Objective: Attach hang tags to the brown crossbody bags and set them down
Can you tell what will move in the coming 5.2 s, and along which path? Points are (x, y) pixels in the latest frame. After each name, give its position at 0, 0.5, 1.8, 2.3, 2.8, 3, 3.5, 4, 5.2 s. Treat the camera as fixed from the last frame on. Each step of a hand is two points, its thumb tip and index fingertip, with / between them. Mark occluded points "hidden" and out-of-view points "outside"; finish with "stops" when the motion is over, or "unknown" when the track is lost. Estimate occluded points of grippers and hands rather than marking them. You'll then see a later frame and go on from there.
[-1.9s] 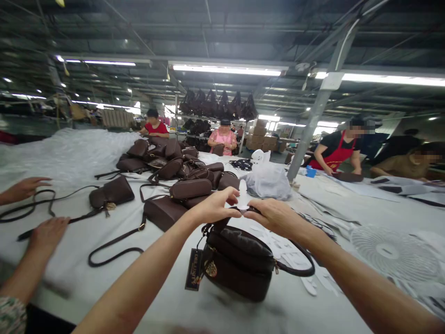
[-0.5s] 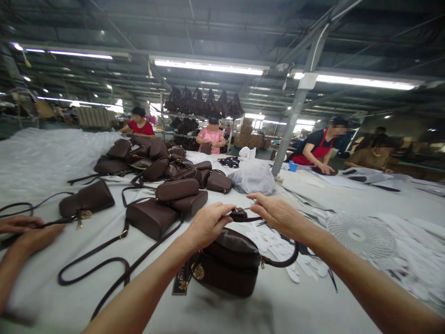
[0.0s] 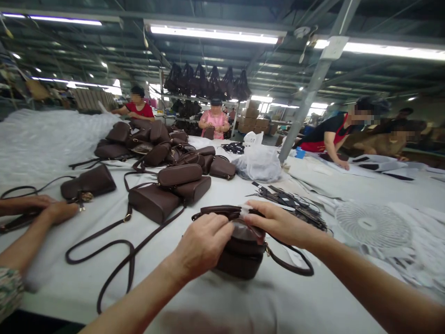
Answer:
brown crossbody bag: (238, 249) (232, 239) (221, 236) (229, 233) (248, 246) (252, 242) (262, 248) (252, 247) (254, 242)
white paper strip: (246, 208) (243, 219) hidden hidden hidden hidden hidden hidden hidden
left hand: (228, 232)/(233, 231) (220, 249)/(230, 250) (235, 261)/(240, 258) (229, 248)/(230, 257) (236, 253)/(236, 255) (257, 263)/(249, 252) (254, 225)/(256, 221) (228, 212)/(231, 211) (267, 247)/(273, 245)
right hand: (240, 214)/(248, 224) (243, 227)/(243, 226) (240, 240)/(238, 243) unknown

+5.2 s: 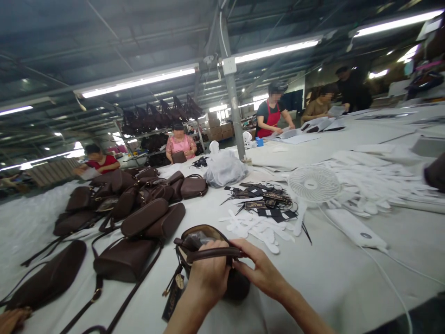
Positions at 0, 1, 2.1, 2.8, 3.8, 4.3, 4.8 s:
brown crossbody bag: (212, 260) (196, 259) (215, 271) (207, 264) (215, 282) (210, 294) (200, 288)
left hand: (226, 259)/(232, 253) (226, 260)/(228, 263) (216, 256)/(221, 258) (213, 263)/(220, 272) (179, 246)/(179, 254) (175, 257)/(177, 261) (176, 283)/(185, 268)
right hand: (237, 262)/(227, 244) (218, 272)/(221, 257) (219, 265)/(225, 262) (220, 265)/(226, 269) (239, 263)/(245, 263) (201, 260)/(200, 256) (197, 263)/(185, 256)

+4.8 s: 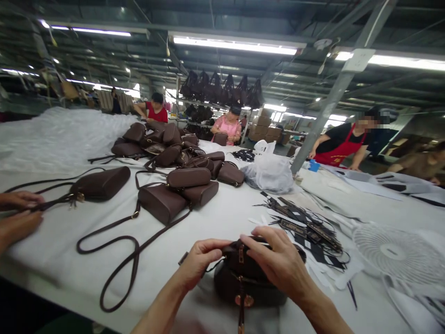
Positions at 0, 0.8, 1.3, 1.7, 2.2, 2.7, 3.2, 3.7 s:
brown crossbody bag: (250, 274) (262, 274) (269, 276) (273, 270) (271, 277) (277, 266) (284, 273) (280, 267)
left hand: (225, 253)/(232, 244) (243, 262)/(251, 247) (265, 284)/(263, 269) (268, 279)/(273, 272) (268, 286)/(277, 267) (268, 282)/(280, 272) (274, 274)/(288, 259) (274, 294)/(274, 261)
right hand: (251, 250)/(241, 236) (266, 259)/(257, 254) (282, 267)/(287, 273) (283, 273)/(289, 281) (285, 267)/(292, 274) (291, 275)/(295, 285) (290, 277)/(295, 282) (275, 267)/(284, 273)

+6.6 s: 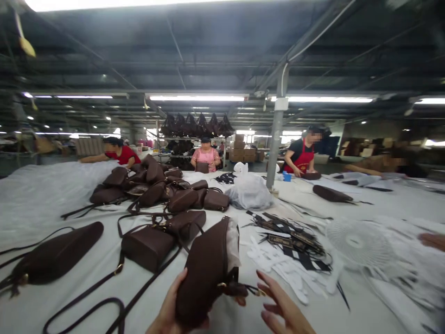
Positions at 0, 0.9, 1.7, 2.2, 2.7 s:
brown crossbody bag: (207, 271) (234, 294) (249, 305) (254, 323) (250, 321)
left hand: (192, 268)/(209, 284) (199, 314)/(219, 294) (209, 249)/(210, 257) (216, 247)/(215, 257) (209, 243)/(209, 254)
right hand: (265, 306)/(258, 276) (265, 292)/(255, 256) (293, 249)/(284, 243) unknown

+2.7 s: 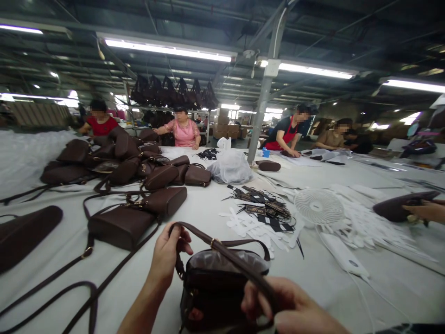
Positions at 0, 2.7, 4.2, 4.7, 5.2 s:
brown crossbody bag: (224, 289) (201, 253) hidden (223, 281) (204, 287)
black hang tag: hidden hidden (277, 208) (261, 229) (232, 264)
left hand: (184, 225)/(184, 235) (152, 156)/(168, 158) unknown
right hand: (274, 333)/(266, 322) (344, 168)/(332, 167) (277, 209)/(278, 215) unknown

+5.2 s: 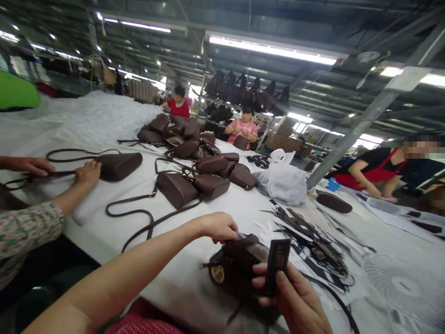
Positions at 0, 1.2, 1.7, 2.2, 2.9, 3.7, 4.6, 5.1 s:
brown crossbody bag: (240, 267) (239, 276) (254, 271) (250, 266) (236, 271) (234, 274) (238, 273) (239, 272)
black hang tag: (277, 266) (286, 281) hidden hidden hidden hidden (245, 267) (246, 276)
left hand: (237, 240)/(231, 245) (207, 293)/(215, 292) (223, 293)/(228, 295) (226, 251)/(233, 242) (227, 229)/(225, 229) (225, 242)/(231, 231) (211, 227)/(221, 220) (213, 227)/(221, 222)
right hand: (275, 274)/(262, 268) (275, 292)/(270, 281) unknown

